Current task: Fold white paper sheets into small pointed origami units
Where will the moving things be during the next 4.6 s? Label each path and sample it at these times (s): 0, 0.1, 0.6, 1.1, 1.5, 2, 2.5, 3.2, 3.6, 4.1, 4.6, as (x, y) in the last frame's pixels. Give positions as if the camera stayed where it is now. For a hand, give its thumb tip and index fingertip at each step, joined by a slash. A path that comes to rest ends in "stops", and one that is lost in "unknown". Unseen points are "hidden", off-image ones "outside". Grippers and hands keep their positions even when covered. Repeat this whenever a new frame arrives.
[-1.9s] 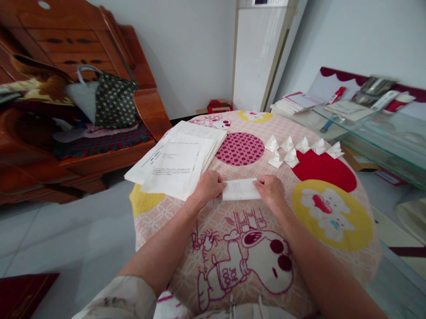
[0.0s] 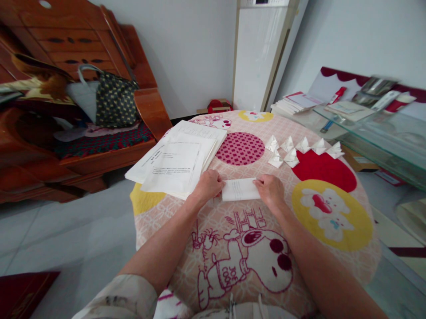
left hand: (222, 183)/(221, 189) (222, 183)/(221, 188) (224, 183)/(231, 186) (235, 193)/(243, 190) (233, 200)/(244, 192) (232, 202)/(244, 192) (232, 202)/(244, 192) (232, 201)/(244, 192) (224, 194)/(240, 190) (224, 193)/(237, 192) (226, 195)/(240, 188)
right hand: (256, 181)/(258, 185) (256, 181)/(258, 185) (255, 180)/(257, 185) (256, 181)/(257, 184) (255, 181)/(258, 185) (248, 193)/(246, 196) (250, 201)/(246, 202) (247, 197)/(244, 200) (239, 201)/(240, 203) (229, 201)/(230, 203) (244, 189)/(243, 193)

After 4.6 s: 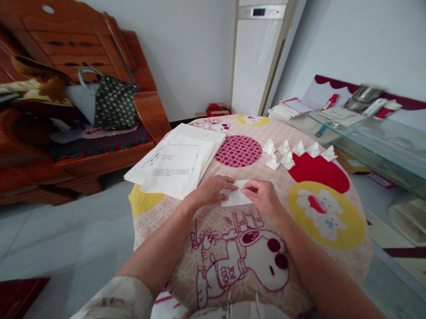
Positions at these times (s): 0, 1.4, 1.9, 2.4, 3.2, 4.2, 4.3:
folded white paper: (238, 194) (244, 183) (243, 188) (245, 190) stops
left hand: (224, 196)/(238, 190) (230, 186)/(234, 186) (235, 203)/(251, 198) (239, 196)/(239, 198) (234, 189)/(234, 185) (232, 188)/(232, 181) (232, 188)/(232, 181)
right hand: (242, 191)/(241, 194) (254, 191)/(253, 197) (256, 192)/(250, 196) (254, 199)/(258, 204) (254, 192)/(257, 201) stops

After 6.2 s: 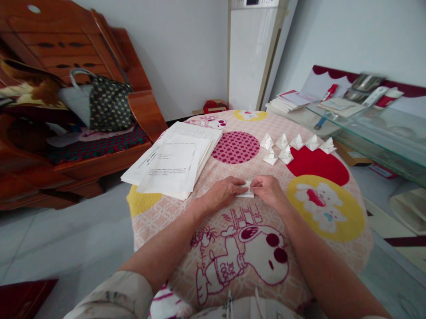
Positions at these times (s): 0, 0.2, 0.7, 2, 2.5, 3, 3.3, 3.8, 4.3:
left hand: (238, 192)/(248, 191) (239, 193)/(248, 191) (239, 196)/(249, 189) (234, 202)/(244, 191) (243, 193)/(244, 194) (240, 188)/(240, 189) (240, 186)/(240, 188) (230, 178)/(233, 180) (244, 181)/(243, 184)
right hand: (253, 189)/(251, 191) (251, 192)/(251, 190) (247, 196)/(250, 190) (254, 188)/(251, 191) (250, 194)/(247, 195) (250, 189)/(249, 195) (259, 185)/(258, 191) (260, 179)/(259, 181) (253, 183)/(251, 184)

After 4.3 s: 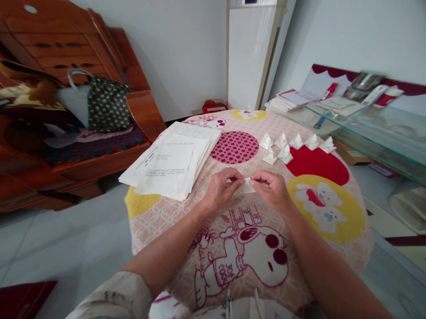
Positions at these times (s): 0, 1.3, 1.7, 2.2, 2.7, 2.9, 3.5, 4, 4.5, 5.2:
folded white paper: (245, 186) (241, 185) (246, 184) (246, 177) (239, 178) (239, 178) (249, 191) (249, 189) (253, 188) (254, 188)
left hand: (243, 181)/(242, 184) (238, 174)/(238, 177) (244, 182)/(251, 167) (235, 179)/(242, 178) (221, 181)/(230, 180) (219, 181)/(228, 182) (235, 195)/(238, 198) (240, 198)/(243, 201) (243, 190)/(241, 192) (244, 190)/(241, 192)
right hand: (252, 183)/(251, 184) (254, 179)/(249, 178) (258, 179)/(249, 176) (247, 187)/(246, 180) (245, 191)/(244, 182) (248, 184)/(245, 177) (268, 192)/(259, 189) (258, 199)/(248, 196) (258, 207)/(256, 215) (259, 205)/(256, 212)

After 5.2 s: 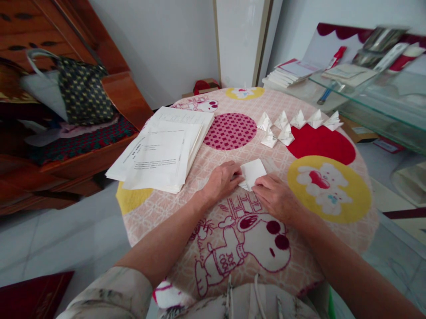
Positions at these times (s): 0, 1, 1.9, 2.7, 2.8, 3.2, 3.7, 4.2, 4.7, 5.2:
left hand: (241, 177)/(239, 179) (242, 175)/(240, 178) (242, 176)/(240, 177) (238, 175)/(238, 172) (238, 175)/(238, 173) (238, 174)/(237, 173) (239, 174)/(236, 172) (239, 172)/(241, 172) (240, 182)/(241, 176) (227, 177)/(241, 174)
right hand: (258, 192)/(256, 199) (257, 194)/(254, 202) (255, 195)/(253, 200) (254, 197)/(252, 202) (254, 197)/(252, 202) (253, 197)/(252, 201) (253, 197)/(251, 201) (251, 196)/(246, 198) stops

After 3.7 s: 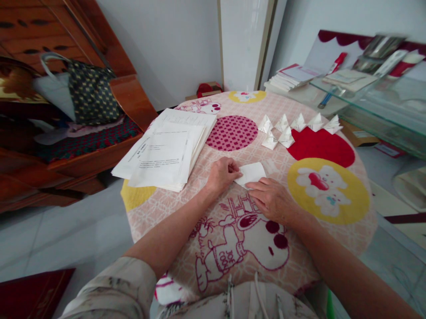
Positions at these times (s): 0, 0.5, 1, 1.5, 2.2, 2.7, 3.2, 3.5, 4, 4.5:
left hand: (240, 175)/(237, 173) (240, 173)/(242, 173) (241, 182)/(242, 177) (228, 177)/(242, 175) (227, 175)/(242, 176) (235, 181)/(245, 177) (238, 180)/(246, 181) (241, 185)/(248, 189) (238, 193)/(248, 199) (240, 196)/(252, 195)
right hand: (253, 197)/(251, 201) (251, 196)/(247, 197) (250, 195)/(247, 197) (251, 196)/(246, 197) (251, 193)/(255, 201) (257, 188)/(250, 182) (265, 185)/(255, 188) (258, 192)/(249, 193) (257, 181)/(255, 187) (255, 180)/(254, 184)

